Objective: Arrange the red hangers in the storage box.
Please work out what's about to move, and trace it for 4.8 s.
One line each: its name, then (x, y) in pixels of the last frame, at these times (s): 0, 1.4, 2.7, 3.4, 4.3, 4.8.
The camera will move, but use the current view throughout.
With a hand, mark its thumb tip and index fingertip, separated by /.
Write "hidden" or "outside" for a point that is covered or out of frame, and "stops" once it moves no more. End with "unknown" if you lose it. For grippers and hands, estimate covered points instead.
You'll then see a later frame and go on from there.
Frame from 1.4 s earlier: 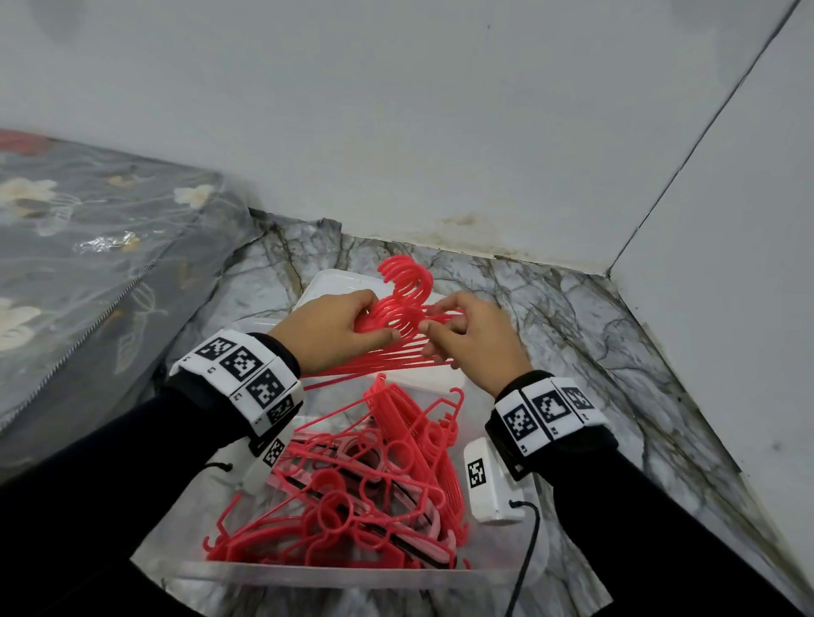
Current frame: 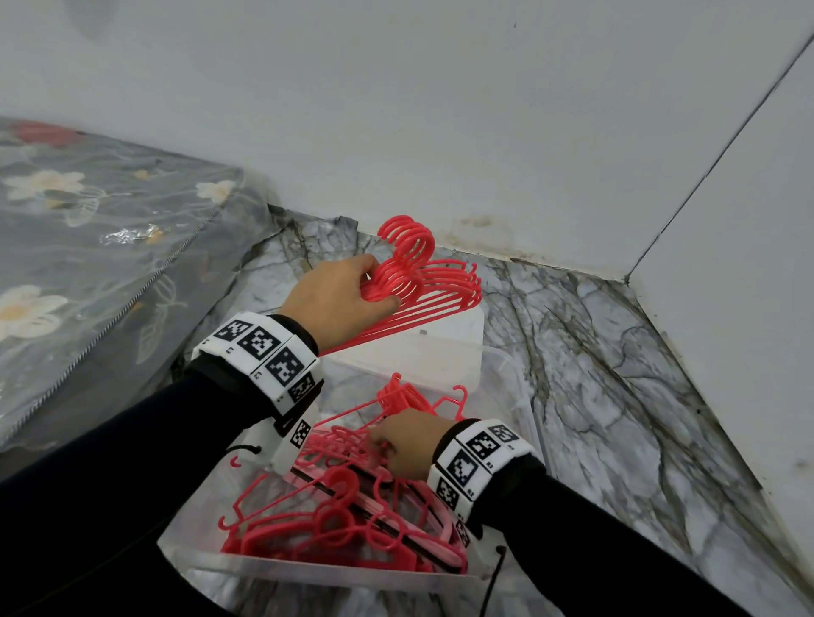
bunch of red hangers: (399, 288) (372, 255) (410, 293) (400, 281) (420, 321) (425, 324)
thin red hanger: (362, 448) (430, 335) hidden hidden hidden hidden
thin red hanger: hidden (392, 491) (384, 484) (413, 452) (442, 334) hidden
left hand: (398, 296)/(377, 292) (378, 262)/(350, 270) (417, 291)/(386, 301) (411, 285)/(374, 290) (433, 326)/(391, 323) (428, 330)/(396, 330)
right hand: (393, 451)/(377, 456) (441, 337)/(434, 335) (400, 463)/(399, 447) (445, 392)/(426, 399) (456, 298)/(457, 298) (456, 335)/(462, 286)

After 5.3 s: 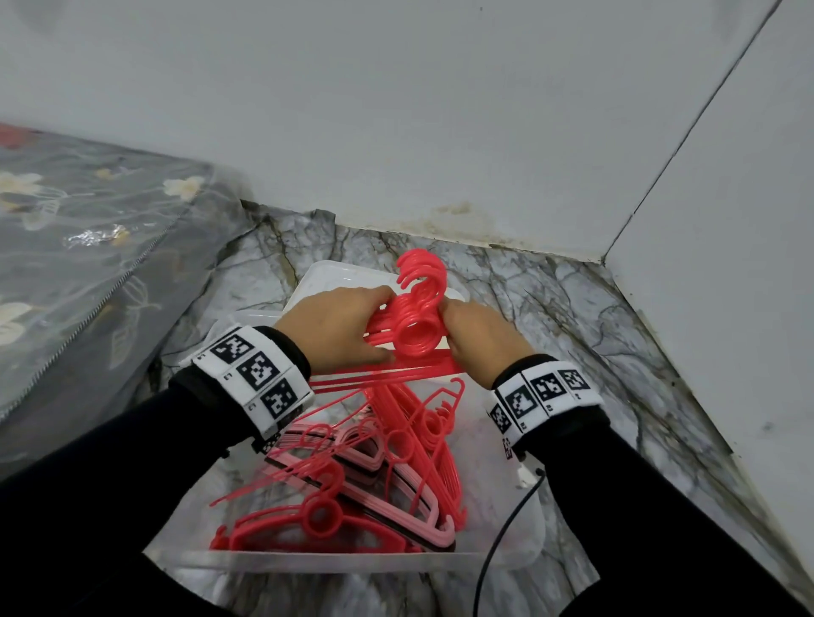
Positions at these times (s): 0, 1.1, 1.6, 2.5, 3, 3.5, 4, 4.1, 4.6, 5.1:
bunch of red hangers: (410, 328) (340, 286) (336, 282) (381, 296) (357, 275) (349, 271) (337, 257) (334, 254) (349, 260) (349, 267)
thin red hanger: (399, 444) (397, 444) (401, 429) (405, 302) hidden hidden hidden hidden hidden hidden
thin red hanger: hidden (295, 462) (295, 462) (295, 462) (295, 462) (298, 447) (315, 373) (335, 352) (360, 340) (387, 353)
left hand: (397, 346)/(390, 308) (347, 299)/(311, 287) (343, 296)/(308, 288) (392, 303)/(356, 301) (362, 288)/(341, 280) (353, 283)/(331, 278) (349, 268)/(319, 262) (347, 266)/(317, 255) (357, 273)/(324, 264) (358, 280)/(326, 269)
right hand: (456, 321)/(435, 312) (418, 398)/(413, 393) (432, 371)/(425, 372) (444, 288)/(449, 280) (367, 422)/(353, 416) (347, 421)/(345, 422) (392, 390)/(387, 383) (399, 400)/(394, 382) (368, 417)/(357, 354) (380, 340)/(377, 327)

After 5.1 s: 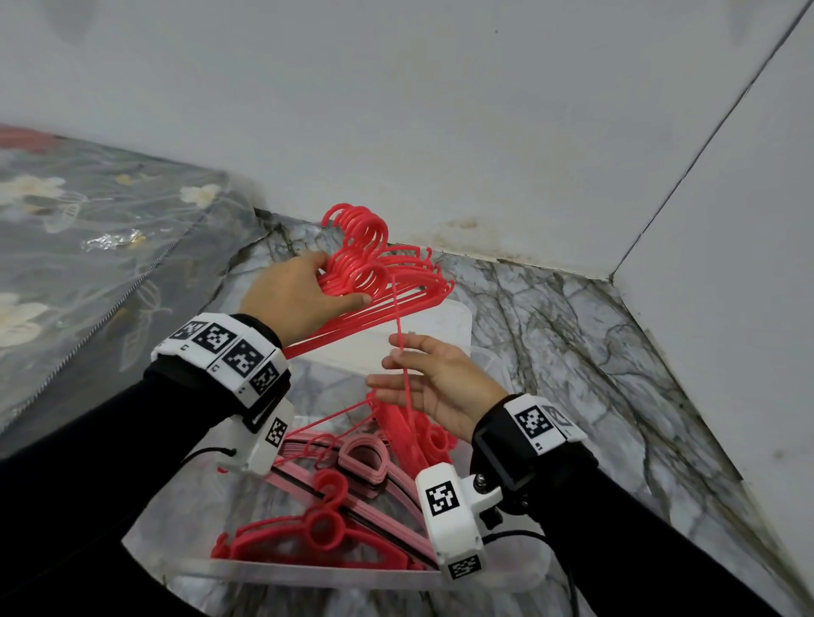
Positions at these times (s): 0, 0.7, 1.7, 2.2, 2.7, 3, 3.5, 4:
bunch of red hangers: (362, 280) (378, 298) (368, 285) (362, 285) (358, 261) (354, 224) (352, 234) (354, 240)
thin red hanger: (404, 369) (402, 338) hidden hidden hidden hidden hidden hidden
thin red hanger: (331, 427) (331, 427) (323, 427) (302, 445) (314, 382) (389, 362) (453, 308) (431, 356)
thin red hanger: hidden hidden hidden hidden hidden (461, 466) (439, 453) (446, 446)
left hand: (371, 293)/(339, 281) (394, 310)/(346, 309) (369, 298)/(337, 279) (368, 299)/(340, 280) (362, 270)/(330, 260) (361, 234)/(325, 225) (362, 244)/(324, 233) (365, 257)/(328, 243)
right hand: (390, 353)/(388, 340) (392, 329)/(389, 337) (373, 410)/(364, 402) (335, 425)/(328, 422) (361, 367)/(352, 363) (435, 359)/(429, 355) (476, 342)/(473, 338) (464, 376)/(456, 375)

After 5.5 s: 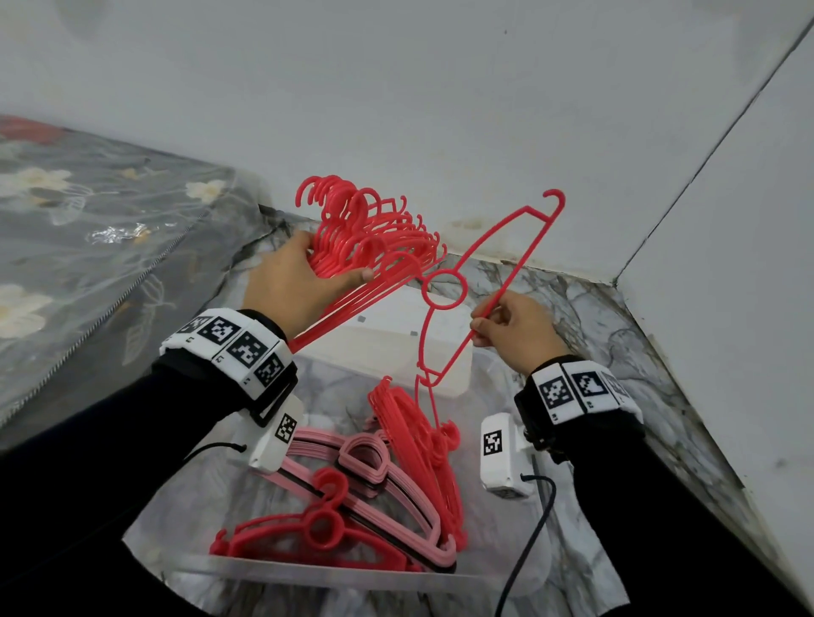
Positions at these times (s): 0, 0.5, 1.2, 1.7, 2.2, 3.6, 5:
bunch of red hangers: (359, 254) (412, 283) (399, 260) (388, 252) (366, 235) (346, 239) (390, 333)
thin red hanger: (458, 290) (437, 291) (420, 269) (405, 254) (385, 234) (365, 239) hidden
thin red hanger: (435, 448) (406, 463) (392, 469) (379, 464) (383, 429) (381, 416) (398, 490)
left hand: (375, 270)/(332, 255) (430, 316)/(391, 284) (404, 289)/(377, 263) (393, 274)/(366, 249) (373, 252)/(341, 231) (367, 272)/(324, 241) (365, 355)/(363, 320)
right hand: (478, 321)/(476, 317) (441, 319)/(442, 313) (400, 450)/(405, 443) (369, 454)/(369, 448) (397, 444)/(403, 437) (395, 435)/(407, 433) (431, 331)/(420, 272)

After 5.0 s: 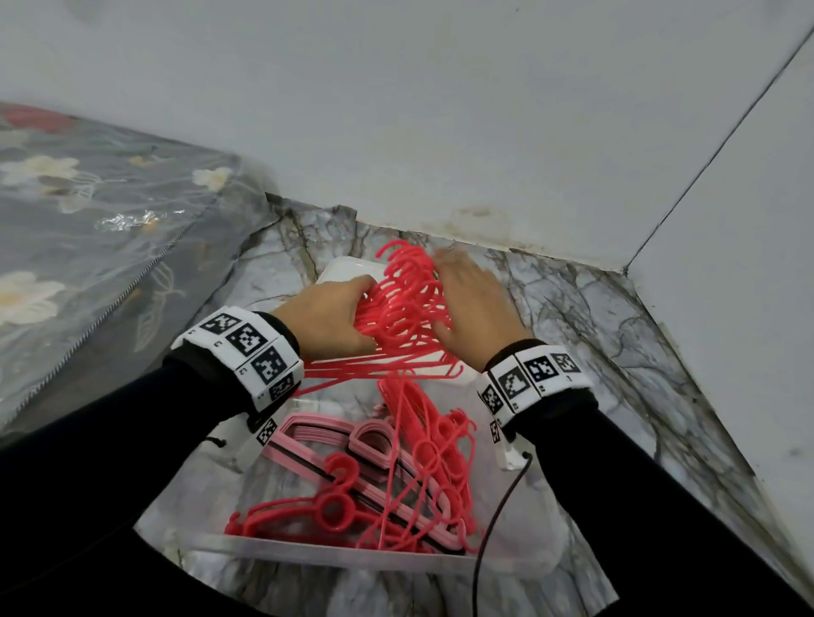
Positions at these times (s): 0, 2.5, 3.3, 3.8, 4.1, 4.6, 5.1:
bunch of red hangers: (401, 318) (302, 417) (313, 418) (295, 424) stops
thin red hanger: (420, 471) (420, 471) (420, 471) (420, 471) (427, 457) (440, 434) (433, 434)
left hand: (376, 340)/(374, 304) (291, 435)/(289, 421) (298, 425)/(292, 417) (405, 463)/(399, 452) unknown
right hand: (442, 316)/(431, 256) (340, 434)/(321, 383) (374, 368)/(375, 358) (478, 412)/(480, 408) (475, 409)/(478, 408) (465, 413)/(472, 414) (480, 404)/(484, 392)

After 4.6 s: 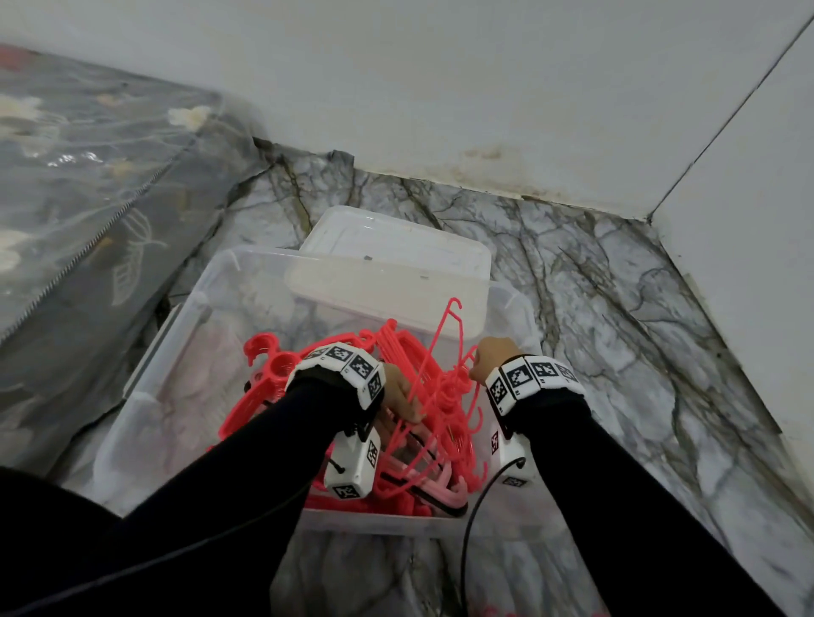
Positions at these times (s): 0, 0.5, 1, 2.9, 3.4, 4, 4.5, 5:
thin red hanger: (435, 388) (427, 388) (417, 368) (405, 344) (415, 356) (429, 367) (444, 359) (440, 384)
left hand: (408, 422)/(414, 426) (402, 422)/(413, 422) (387, 384)/(399, 383) (388, 373)/(381, 372) (383, 382)/(387, 377) (401, 360)/(397, 360) (414, 361)/(413, 364) (404, 350)/(398, 354)
right hand: (468, 367)/(476, 369) (484, 358)/(490, 345) (480, 379)/(468, 363) (470, 361)/(470, 358) (465, 350)/(458, 351) (491, 349)/(473, 352) (482, 346)/(496, 336) (448, 391)/(467, 385)

